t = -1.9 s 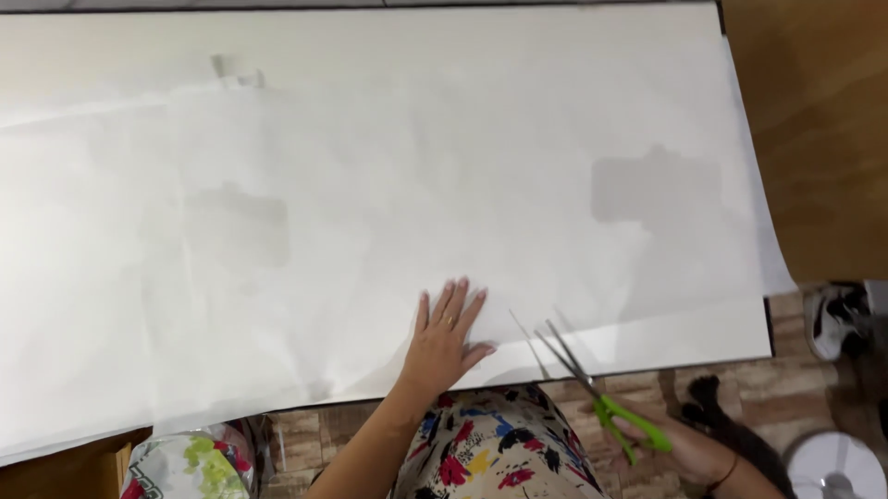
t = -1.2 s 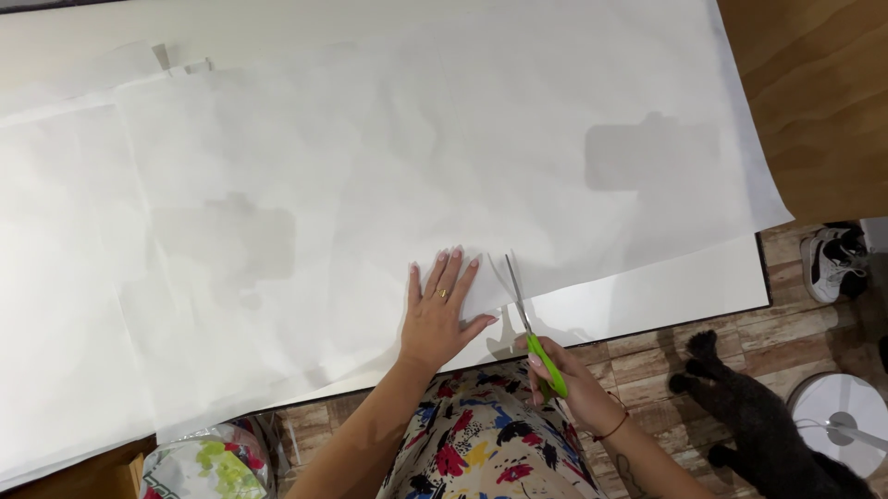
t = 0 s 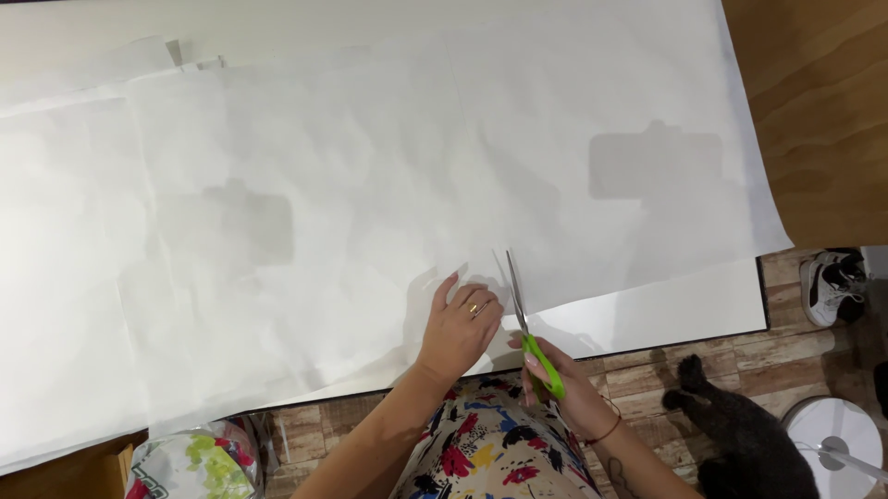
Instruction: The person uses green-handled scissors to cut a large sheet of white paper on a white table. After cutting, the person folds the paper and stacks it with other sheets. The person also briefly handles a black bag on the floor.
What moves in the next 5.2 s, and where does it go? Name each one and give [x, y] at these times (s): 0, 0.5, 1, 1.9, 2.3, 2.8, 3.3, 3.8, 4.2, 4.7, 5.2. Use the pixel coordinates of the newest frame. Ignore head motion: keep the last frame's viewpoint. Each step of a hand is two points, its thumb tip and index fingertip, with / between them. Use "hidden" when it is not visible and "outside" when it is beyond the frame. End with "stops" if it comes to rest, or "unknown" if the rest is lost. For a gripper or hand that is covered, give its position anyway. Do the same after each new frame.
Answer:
green-handled scissors: [529, 337] [523, 323] [523, 307] [517, 281] [506, 248] [505, 250] [496, 217] [495, 215] [489, 189] [487, 189] [543, 251]
large white paper sheet: [447, 190] [443, 188] [440, 184] [436, 194] [430, 193] [427, 195] [428, 201] [427, 200] [429, 203] [430, 202] [453, 197]
left hand: [496, 305]/[494, 313] [498, 308]/[497, 314] [496, 307]/[496, 314] [495, 307]/[493, 316] [488, 307]/[493, 312] [487, 311]/[493, 316] [489, 313]/[494, 321] [490, 310]/[492, 319] [492, 314]/[492, 323] [495, 317]/[493, 324] [442, 177]/[415, 138]
right hand: [525, 355]/[507, 345] [516, 341]/[502, 333] [514, 321]/[512, 333] [508, 298]/[513, 313] [496, 263]/[515, 280] [494, 265]/[507, 285] [484, 230]/[506, 248] [484, 230]/[499, 248] [476, 202]/[482, 217] [475, 201]/[488, 219] [554, 265]/[526, 267]

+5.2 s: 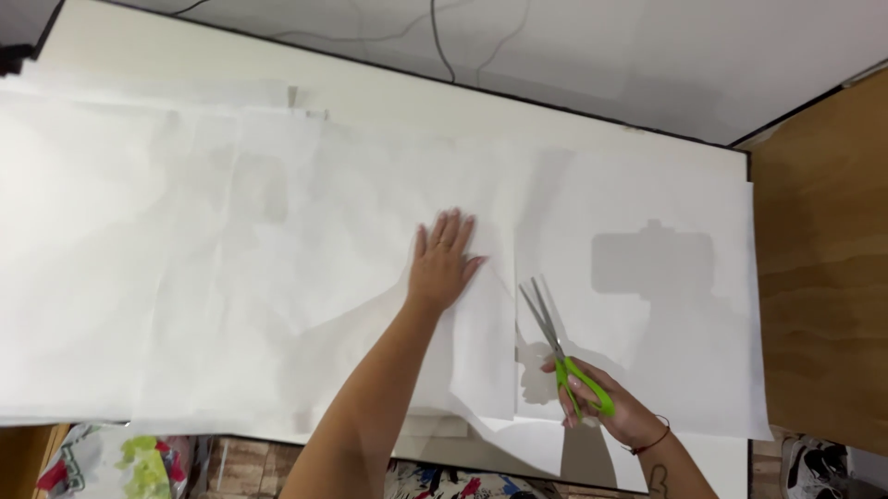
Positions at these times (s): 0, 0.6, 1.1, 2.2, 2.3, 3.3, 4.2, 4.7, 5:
green-handled scissors: [561, 358] [543, 314] [522, 272] [508, 253] [508, 252] [510, 214] [510, 188] [562, 199] [613, 323]
large white paper sheet: [486, 277] [488, 279] [484, 268] [474, 272] [474, 271] [471, 271] [467, 270] [368, 264] [371, 260]
left hand: [483, 258]/[471, 218] [495, 272]/[488, 236] [491, 260]/[482, 258] [463, 242]/[446, 206] [464, 242]/[446, 206] [459, 239]/[448, 212] [458, 239]/[450, 214] [453, 241]/[447, 216] [443, 235]/[443, 210]
right hand: [568, 374]/[540, 366] [543, 324]/[522, 329] [514, 280]/[496, 289] [495, 264]/[493, 277] [495, 262]/[492, 276] [500, 222]/[502, 240] [500, 197]/[501, 213] [547, 219]/[556, 205] [622, 353]/[618, 311]

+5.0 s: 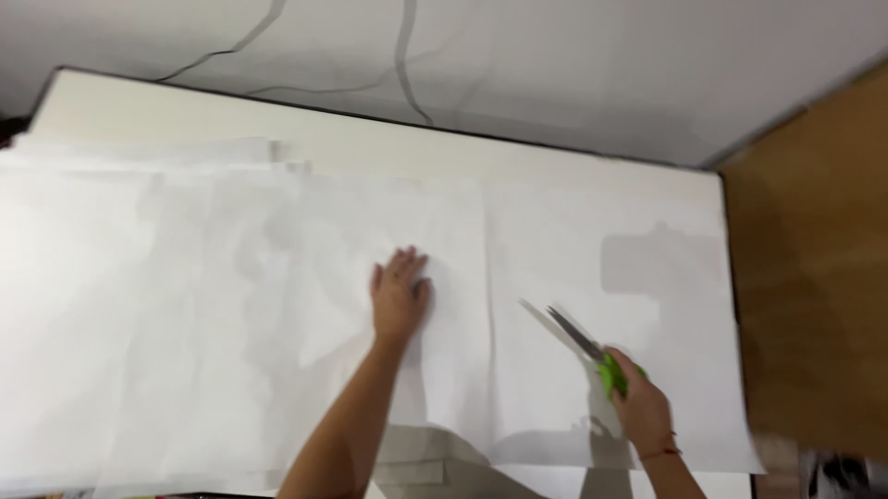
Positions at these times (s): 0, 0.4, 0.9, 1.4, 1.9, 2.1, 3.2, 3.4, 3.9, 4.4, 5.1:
green-handled scissors: [601, 359] [633, 331] [658, 194] [676, 193] stops
large white paper sheet: [354, 312] [332, 323] [359, 334] [396, 331] [582, 348] [586, 342] [592, 350] [588, 349] [590, 348] [596, 351] [602, 342]
left hand: [425, 281]/[424, 256] [461, 468]/[467, 410] [442, 481]/[439, 440] [452, 433]/[458, 416] [459, 414]/[452, 385] [444, 389]/[425, 359] [435, 411]/[425, 415] [436, 411]/[428, 418] [449, 390]/[432, 385] [448, 405]/[442, 405] [454, 413]/[441, 402]
right hand: [614, 388]/[606, 345] [634, 356]/[645, 322] [681, 214]/[673, 193] [540, 325]/[515, 304] [675, 382]/[677, 354] [681, 390]/[692, 364] [691, 424]/[709, 405] [694, 420]/[711, 405] [691, 406]/[704, 398] [709, 402]/[716, 394] [721, 407]/[726, 400]

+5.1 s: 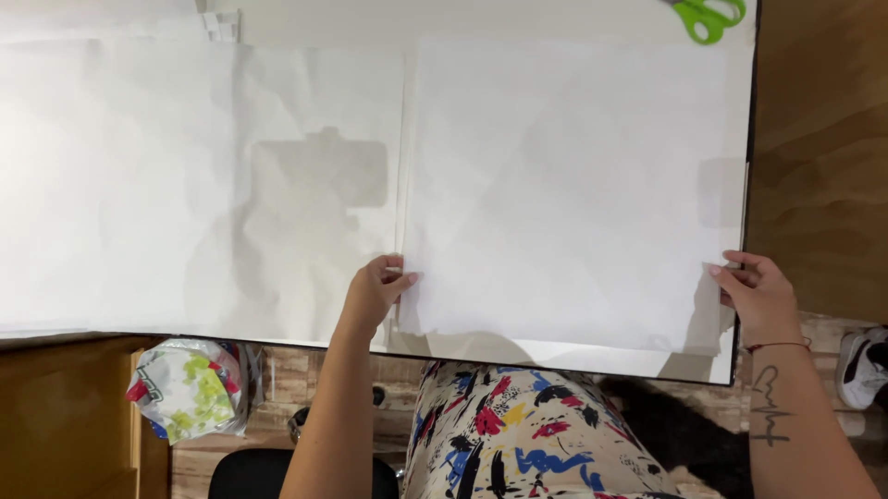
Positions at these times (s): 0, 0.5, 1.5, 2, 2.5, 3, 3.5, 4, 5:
white paper sheet: [308, 194] [308, 194] [308, 194] [308, 194] [291, 201] [411, 215] [547, 214] [572, 201] [568, 192]
left hand: [413, 275]/[405, 267] [411, 297]/[394, 279] [418, 300]/[405, 281] [399, 288]/[394, 280] [357, 303]/[359, 277] [284, 274]/[253, 241] [390, 264]/[373, 236] [422, 280]/[414, 250] [412, 294]/[398, 296]
right hand: [711, 263]/[721, 258] [700, 281]/[722, 269] [697, 281]/[718, 281] [685, 266]/[717, 255] [367, 238]/[400, 205] [530, 216]/[528, 166] [668, 255]/[672, 209] [692, 248]/[707, 202] [697, 300]/[745, 255]

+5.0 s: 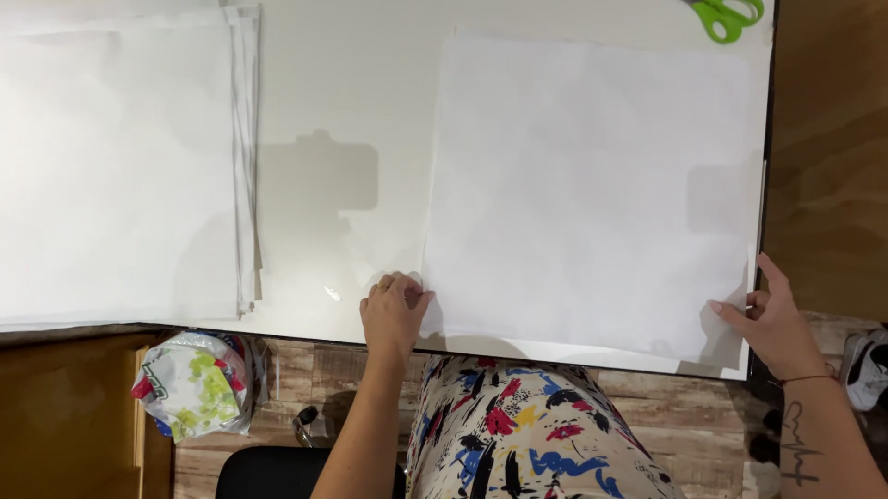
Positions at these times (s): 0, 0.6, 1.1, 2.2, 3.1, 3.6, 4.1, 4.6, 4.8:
white paper sheet: [590, 194] [584, 201] [578, 202] [566, 211] [587, 199] [579, 197] stops
white paper sheet: [111, 166] [111, 166] [111, 166] [111, 166] [111, 166] [111, 166] [139, 175] [136, 194] [168, 190]
left hand: [430, 294]/[415, 297] [427, 304]/[414, 311] [426, 300]/[413, 309] [420, 313]/[408, 316] [419, 311]/[411, 314] [273, 298]/[233, 273] [242, 307]/[246, 279] [229, 303]/[224, 290] [143, 287]/[129, 268]
right hand: [717, 303]/[764, 258] [715, 304]/[753, 271] [712, 303]/[743, 279] [720, 322]/[743, 296] [714, 329]/[721, 324] [549, 241]/[546, 233] [269, 256]/[273, 240] [227, 202]/[248, 195] [253, 200]/[278, 187]

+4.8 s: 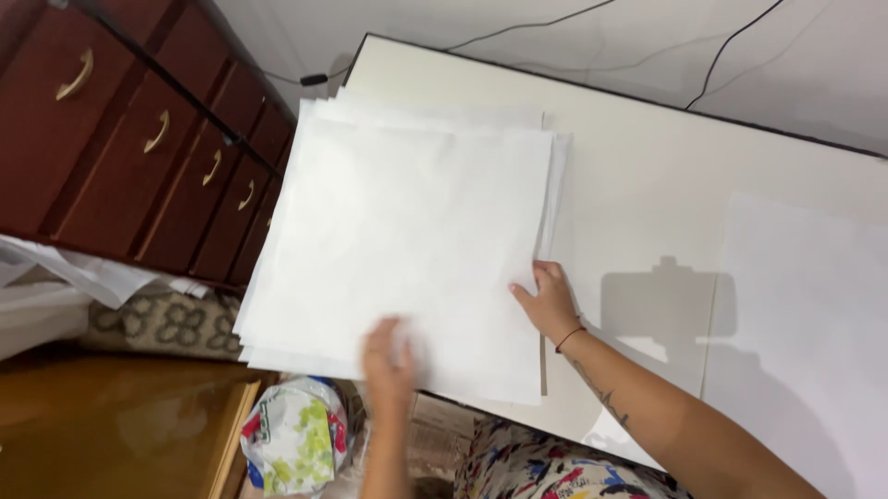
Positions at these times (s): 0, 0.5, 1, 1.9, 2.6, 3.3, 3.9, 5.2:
white paper sheet: [402, 249] [408, 258] [502, 284] [504, 280] [499, 271] [513, 266] [819, 319] [823, 365]
left hand: [404, 342]/[398, 322] [284, 306]/[257, 295] [356, 301]/[340, 285] [368, 279]/[365, 286] [371, 282]/[366, 289] [395, 282]/[392, 281] [660, 297]/[657, 294] [696, 369]/[686, 333]
right hand: [513, 282]/[526, 273] [512, 263]/[519, 270] [602, 301]/[606, 306] [614, 288]/[641, 282] [621, 298]/[631, 293] [633, 290]/[645, 274] outside outside

